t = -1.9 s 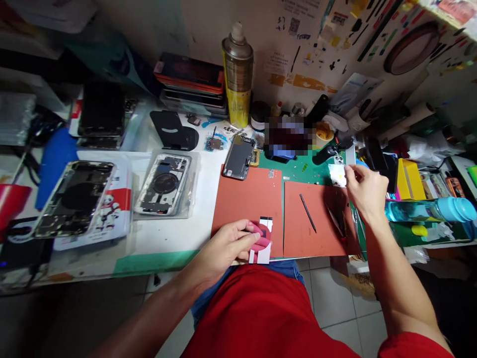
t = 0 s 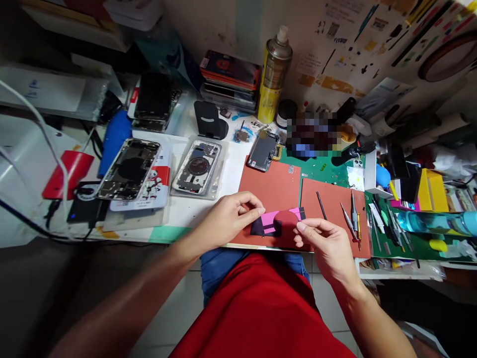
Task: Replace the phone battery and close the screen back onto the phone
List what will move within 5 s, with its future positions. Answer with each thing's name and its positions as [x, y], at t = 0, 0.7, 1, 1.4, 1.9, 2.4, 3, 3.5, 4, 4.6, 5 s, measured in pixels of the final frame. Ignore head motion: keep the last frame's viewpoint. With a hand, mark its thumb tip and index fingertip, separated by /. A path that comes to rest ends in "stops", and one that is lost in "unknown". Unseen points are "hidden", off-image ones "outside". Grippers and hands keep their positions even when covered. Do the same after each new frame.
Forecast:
pink adhesive strip sheet: [277, 223] [270, 231] [267, 231] [267, 228] stops
left hand: [267, 211]/[262, 215] [259, 216]/[254, 223] [257, 217]/[250, 226] [258, 212]/[248, 223] [253, 212]/[247, 221] [251, 212]/[248, 220] [252, 212]/[249, 221] stops
right hand: [298, 226]/[297, 226] [283, 242]/[280, 246] [281, 239]/[277, 246] [280, 234]/[275, 245] [278, 232]/[276, 248] stops

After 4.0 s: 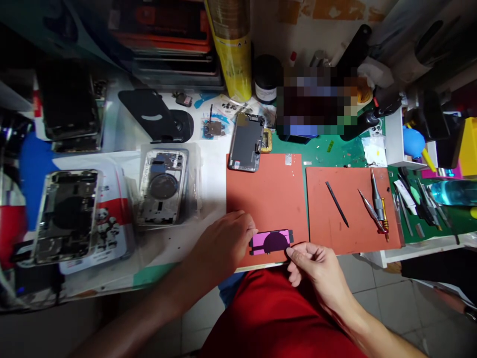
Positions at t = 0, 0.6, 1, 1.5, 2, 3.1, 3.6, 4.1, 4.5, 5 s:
black phone battery: [271, 241] [271, 241] [271, 241] [271, 241] [271, 241] [271, 241] [271, 241] [271, 241] [274, 241] [265, 264]
pink adhesive strip sheet: [271, 242] [270, 241] [270, 241] [270, 241] [270, 240] [270, 241] [271, 242] [273, 241] [273, 241] [263, 261]
left hand: [252, 227]/[246, 242] [253, 226]/[247, 240] [253, 227]/[247, 241] [252, 226]/[247, 239] [254, 226]/[247, 239] [254, 226]/[249, 239] [249, 228]/[248, 235] [266, 269]/[268, 240] [271, 276]/[270, 243] [265, 272]/[257, 251]

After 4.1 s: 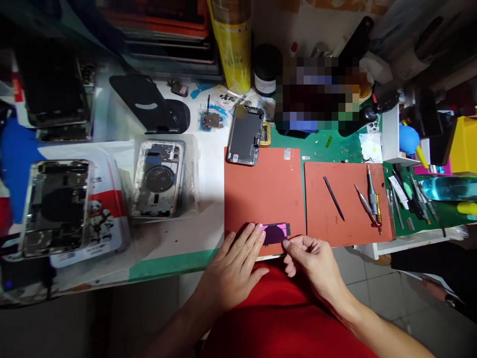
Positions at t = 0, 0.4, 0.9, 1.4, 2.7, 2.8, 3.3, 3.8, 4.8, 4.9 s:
black phone battery: [272, 234] [271, 236] [259, 264] [270, 276] [275, 276] [276, 276] [278, 269] [279, 264] [282, 217] [283, 218]
pink adhesive strip sheet: [271, 234] [271, 234] [262, 252] [273, 259] [279, 256] [281, 257] [282, 254] hidden hidden hidden
left hand: [263, 261]/[266, 232] [269, 267]/[268, 235] [263, 262]/[255, 243] [267, 259]/[269, 255] [285, 260]/[286, 266] [284, 261]/[288, 272] [281, 253]/[285, 248] [271, 256]/[281, 257] [232, 235]/[240, 225] [232, 235]/[241, 224]
right hand: [282, 239]/[285, 256] [279, 238]/[271, 223] [263, 262]/[274, 255] [272, 272]/[282, 262] [282, 264]/[281, 263] [283, 263]/[283, 262] [289, 256]/[289, 250] [308, 243]/[301, 236] [283, 219]/[285, 222] [284, 219]/[285, 222]

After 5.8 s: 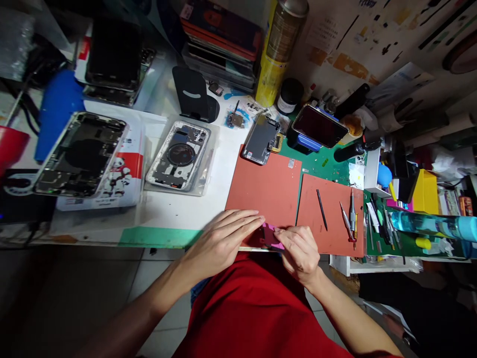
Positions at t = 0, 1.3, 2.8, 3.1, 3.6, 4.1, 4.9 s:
black phone battery: [270, 236] [287, 224] [279, 227] [281, 210] [294, 207] [293, 209] [277, 219]
pink adhesive strip sheet: [271, 237] hidden hidden hidden hidden hidden [274, 219]
left hand: [240, 231]/[268, 219] [247, 221]/[255, 220] [280, 226]/[273, 216] [278, 209]/[275, 211] [267, 259]/[273, 259] [276, 277]/[282, 274] [263, 300]/[273, 290]
right hand: [282, 242]/[270, 235] [299, 224]/[286, 237] [280, 228]/[276, 227] [289, 219]/[283, 214] [300, 202]/[300, 208] [299, 208]/[302, 217] [279, 230]/[275, 224]

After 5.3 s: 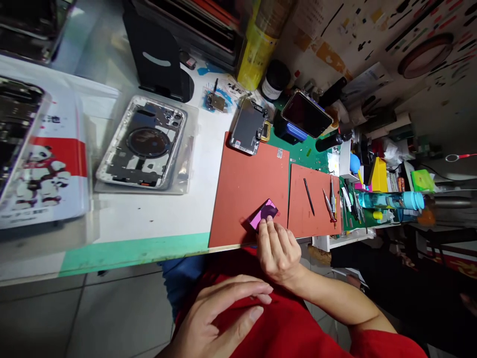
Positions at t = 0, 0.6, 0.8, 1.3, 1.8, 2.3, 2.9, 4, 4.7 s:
black phone battery: [264, 215] [280, 214] [280, 213] [283, 214] [285, 213] [285, 211] [285, 211] [278, 216] [268, 220]
left hand: [257, 308]/[270, 294] [262, 218]/[268, 215] [263, 215]/[266, 213] [267, 204]/[271, 205] [270, 204]/[273, 202] [271, 200]/[273, 200] [274, 202]/[274, 205] [272, 217]/[266, 222] [267, 211]/[263, 211]
right hand: [263, 233]/[258, 220] [290, 213]/[284, 218] [289, 215]/[284, 216] [289, 216]/[283, 217] [294, 214]/[287, 221] [293, 212]/[286, 219] [293, 212]/[286, 218] [299, 208]/[290, 212] [292, 216]/[280, 206]

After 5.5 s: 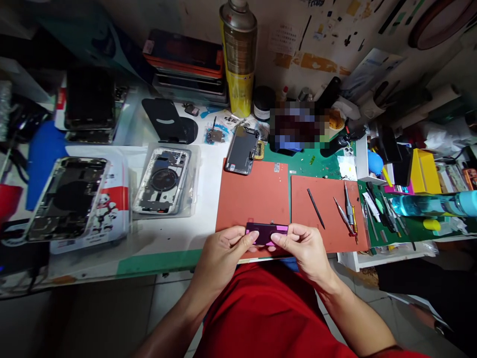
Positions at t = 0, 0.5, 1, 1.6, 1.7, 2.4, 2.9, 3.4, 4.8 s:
black phone battery: [267, 236] [266, 233] [269, 233] [266, 234] [263, 231] [250, 224] [242, 238] [247, 238] [235, 213]
pink adhesive strip sheet: [268, 237] [267, 234] [269, 234] [266, 236] [263, 232] [250, 225] [242, 240] [245, 240] hidden
left hand: [260, 234]/[259, 240] [265, 234]/[262, 234] [259, 228]/[262, 237] [249, 224]/[256, 239] [253, 229]/[257, 235] [240, 240]/[240, 204] [228, 231]/[237, 201] [237, 235]/[244, 211] [224, 209]/[225, 190]
right hand: [272, 236]/[276, 245] [269, 238]/[273, 238] [272, 237]/[274, 239] [270, 242]/[272, 236] [268, 239]/[272, 236] [249, 236]/[251, 232] [258, 220]/[255, 213] [263, 231]/[251, 233] [285, 316]/[284, 324]

